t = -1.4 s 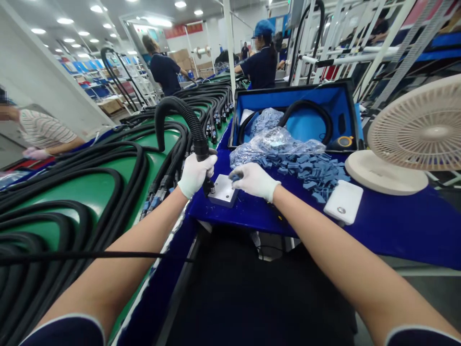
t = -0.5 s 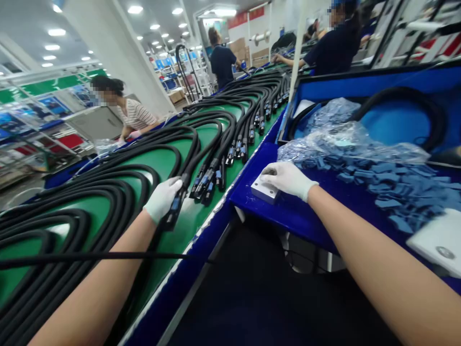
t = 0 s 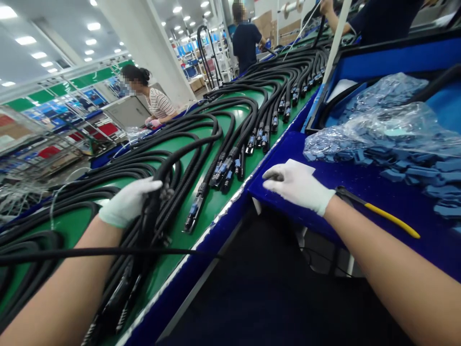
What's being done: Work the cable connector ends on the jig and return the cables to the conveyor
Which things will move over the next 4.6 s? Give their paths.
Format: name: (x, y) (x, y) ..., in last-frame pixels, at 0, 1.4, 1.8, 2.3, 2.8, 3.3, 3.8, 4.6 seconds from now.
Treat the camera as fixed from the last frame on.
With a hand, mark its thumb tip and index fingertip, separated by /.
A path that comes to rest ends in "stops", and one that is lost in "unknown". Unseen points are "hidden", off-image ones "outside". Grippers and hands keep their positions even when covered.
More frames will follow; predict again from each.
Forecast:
black corrugated hose with connector: (169, 163) (225, 163) (232, 149) (241, 140) (245, 142) (249, 141) (248, 143) (247, 152)
yellow and black pliers: (367, 209) (365, 195) (360, 207) (348, 197) (330, 191) (335, 187) (355, 196) (395, 214)
left hand: (167, 184)/(170, 186) (277, 186)/(279, 183) (287, 170)/(284, 169) (304, 175)/(303, 172) (336, 169)/(330, 161) (349, 167)/(338, 168) (356, 161)/(342, 153) (330, 204)/(345, 194)
right hand: (265, 184)/(262, 179) (369, 210)/(373, 213) (360, 220)/(339, 205) (329, 211)/(304, 195) (328, 213)/(322, 203) (331, 209)/(328, 209) unknown

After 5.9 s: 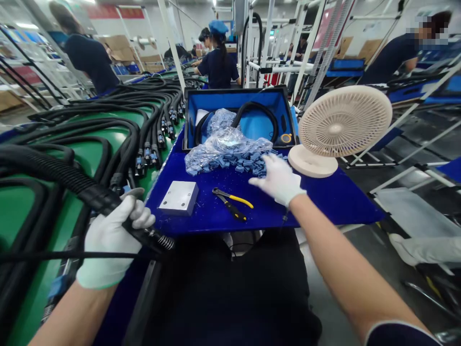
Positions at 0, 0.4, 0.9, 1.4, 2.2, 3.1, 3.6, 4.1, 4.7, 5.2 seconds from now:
black corrugated hose with connector: (65, 175) (101, 170) (85, 171) (97, 149) (113, 119) (16, 240) (38, 285) hidden hidden hidden
black corrugated hose with connector: hidden hidden hidden hidden hidden hidden outside outside (72, 212) (79, 195)
yellow and black pliers: (232, 202) (232, 202) (232, 202) (232, 202) (232, 202) (232, 202) (232, 202) (232, 202) (217, 201) (172, 212)
small blue plastic clip: hidden hidden hidden (242, 191) (170, 186) outside outside hidden hidden hidden
left hand: (141, 199)/(145, 195) (165, 201)/(168, 196) (148, 200)/(153, 195) unknown
right hand: (249, 182)/(260, 159) (234, 177)/(248, 160) (259, 196)/(261, 192) (244, 193)/(247, 192) (173, 194)/(171, 193) (166, 199)/(167, 200) (155, 211)/(154, 210) (128, 295)/(105, 286) (231, 211)/(233, 209) (195, 229)/(170, 225)

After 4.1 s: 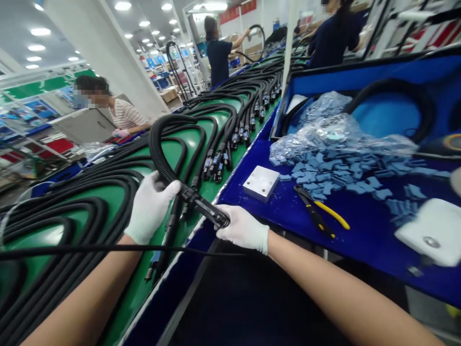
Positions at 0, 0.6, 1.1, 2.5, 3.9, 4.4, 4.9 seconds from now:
black corrugated hose with connector: (158, 154) (201, 163) (209, 152) (212, 149) (219, 161) (217, 91) (228, 92)
yellow and black pliers: (317, 208) (310, 197) (290, 194) (307, 195) (325, 207) stops
small blue plastic clip: hidden hidden hidden hidden hidden (359, 195) (316, 182)
right hand: (218, 237)/(207, 222) (317, 213)/(320, 211) (284, 215)/(263, 200) (305, 216)/(301, 192) (305, 229)/(307, 192) (354, 199)/(360, 198) (302, 188)/(298, 183)

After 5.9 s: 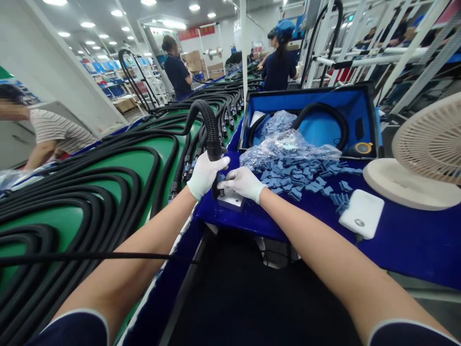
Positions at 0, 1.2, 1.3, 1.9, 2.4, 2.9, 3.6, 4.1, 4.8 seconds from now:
black corrugated hose with connector: (207, 115) (152, 227) hidden hidden hidden hidden hidden hidden hidden
black corrugated hose with connector: hidden (121, 181) (158, 193) (160, 193) (166, 190) (172, 193) (170, 194) (170, 199) (163, 209)
yellow and black pliers: (287, 213) (287, 213) (287, 213) (279, 205) (269, 206) (265, 204) (283, 208) (279, 226) (279, 226)
small blue plastic clip: (228, 178) (141, 266) hidden hidden hidden hidden hidden hidden hidden
right hand: (218, 185)/(227, 189) (204, 253)/(192, 226) (224, 242)/(208, 230) (285, 216)/(284, 217) (265, 222)/(244, 210) (260, 215)/(254, 213) (268, 216)/(268, 204) (265, 226)/(265, 201) (269, 232)/(270, 211)

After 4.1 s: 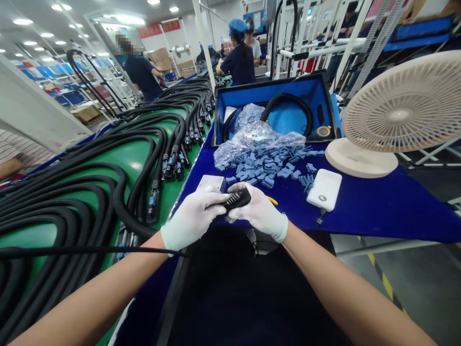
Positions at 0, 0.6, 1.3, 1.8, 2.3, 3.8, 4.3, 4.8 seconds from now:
black corrugated hose with connector: (120, 207) (114, 218) (152, 183) (142, 114) (155, 117) (105, 246) (105, 246) hidden
black corrugated hose with connector: hidden hidden hidden hidden hidden hidden outside (134, 174)
small blue plastic clip: hidden hidden hidden (254, 182) (199, 179) (79, 321) (79, 321) hidden
left hand: (225, 206)/(233, 201) (230, 213)/(229, 181) (189, 188)/(188, 184) (188, 153)/(184, 150) (194, 159)/(192, 156) (85, 312)/(76, 297) outside/(13, 206) (177, 217)/(184, 203)
right hand: (232, 218)/(231, 194) (236, 223)/(237, 203) (249, 202)/(245, 190) (253, 186)/(253, 182) (200, 185)/(205, 188) (200, 190)/(198, 190) (157, 241)/(150, 225) (209, 245)/(193, 226)

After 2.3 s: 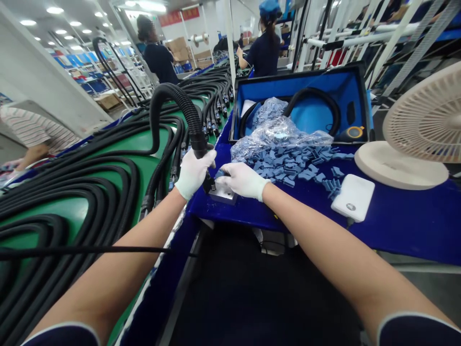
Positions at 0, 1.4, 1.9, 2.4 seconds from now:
black corrugated hose with connector: (185, 104) (128, 232) (128, 232) hidden
black corrugated hose with connector: hidden hidden (25, 180) (160, 164)
small blue plastic clip: (220, 174) (105, 303) (105, 303) hidden
left hand: (217, 152)/(214, 149) (107, 290)/(99, 274) (25, 196)/(48, 186) (197, 211)/(205, 197)
right hand: (220, 180)/(224, 183) (218, 185)/(216, 184) (178, 234)/(170, 217) (230, 245)/(214, 222)

